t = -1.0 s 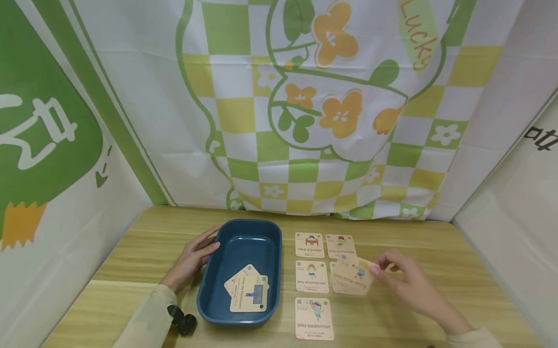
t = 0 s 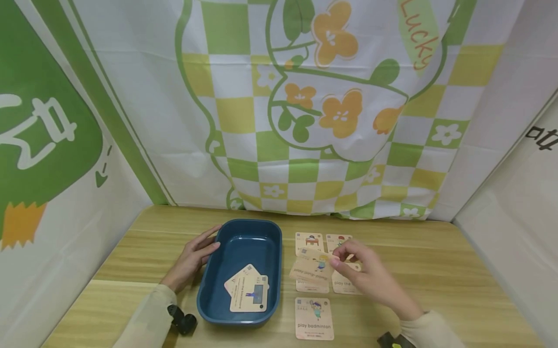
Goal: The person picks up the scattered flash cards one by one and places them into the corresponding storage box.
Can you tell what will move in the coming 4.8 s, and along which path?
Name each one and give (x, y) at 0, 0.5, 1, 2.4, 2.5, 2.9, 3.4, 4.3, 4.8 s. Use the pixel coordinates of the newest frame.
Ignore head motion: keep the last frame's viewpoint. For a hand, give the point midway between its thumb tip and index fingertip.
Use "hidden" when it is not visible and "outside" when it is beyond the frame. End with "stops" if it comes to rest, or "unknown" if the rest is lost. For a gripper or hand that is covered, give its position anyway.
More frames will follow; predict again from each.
"play ping-pong" flash card: (312, 267) (284, 267) (269, 271) (258, 279) (258, 281) (256, 291) (251, 289) stops
right hand: (321, 261) (294, 259) (279, 260) (267, 269) (267, 271) (263, 281) (266, 280) (294, 290) (306, 301)

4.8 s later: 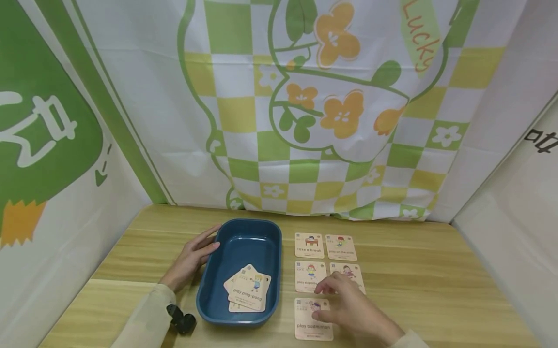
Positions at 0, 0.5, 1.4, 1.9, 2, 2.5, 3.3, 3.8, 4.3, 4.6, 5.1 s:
"play badminton" flash card: (313, 319) (313, 319) (314, 319) (316, 317) (317, 316) (318, 307) (312, 289) (298, 272) (279, 267) (270, 269) (261, 277)
right hand: (305, 302) (309, 313) (313, 316) (315, 309) (316, 306) (316, 296) (311, 283) (299, 267) (282, 262) (273, 264) (265, 272)

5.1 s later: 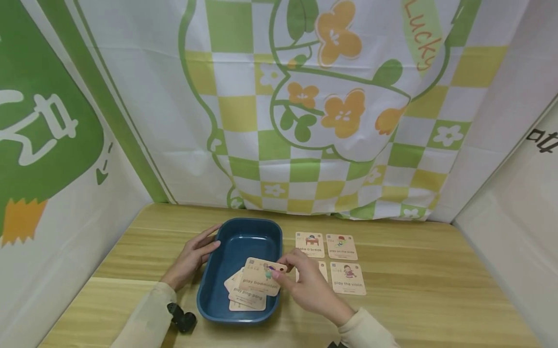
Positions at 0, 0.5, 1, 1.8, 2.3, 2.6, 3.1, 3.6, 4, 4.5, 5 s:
"play badminton" flash card: (262, 276) (259, 282) (244, 289) stops
right hand: (265, 271) (260, 277) (262, 278) (283, 275) (303, 274) (314, 274) (333, 273) (342, 276) (343, 276) (344, 277) (349, 278)

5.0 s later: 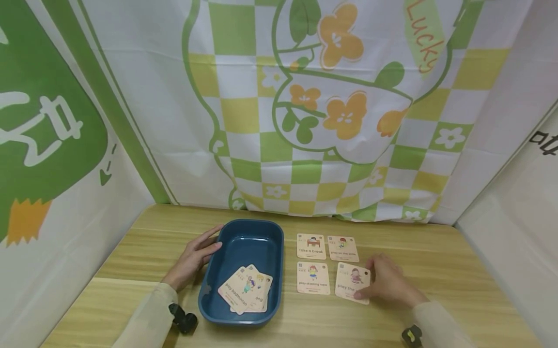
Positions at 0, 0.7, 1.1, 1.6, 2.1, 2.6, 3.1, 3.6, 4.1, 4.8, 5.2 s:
"play the violin" flash card: (352, 282) (358, 280) (358, 280) (356, 275) (351, 271) (344, 270) (333, 269) (311, 267) (291, 268) (271, 270) (264, 275)
right hand: (351, 280) (357, 274) (359, 275) (357, 268) (354, 264) (347, 264) (337, 263) (316, 263) (298, 262) (276, 264) (271, 268)

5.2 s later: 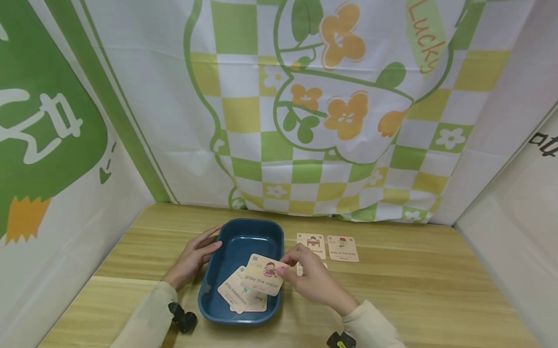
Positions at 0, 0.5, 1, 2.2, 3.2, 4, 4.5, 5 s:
"play the violin" flash card: (264, 275) (262, 282) (253, 295) stops
right hand: (270, 267) (265, 274) (267, 273) (299, 268) (306, 275) (310, 274) (314, 270) (315, 268)

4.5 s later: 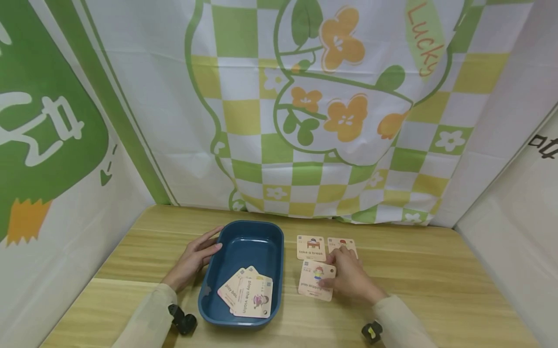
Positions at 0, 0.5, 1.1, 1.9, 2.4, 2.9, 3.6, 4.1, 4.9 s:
"play skipping rope" flash card: (316, 280) (319, 277) (318, 274) (303, 268) (281, 269) (263, 274) (261, 286) (250, 291) (250, 291)
right hand: (315, 272) (315, 270) (314, 266) (302, 261) (282, 263) (264, 269) (259, 279) (262, 279) (278, 276)

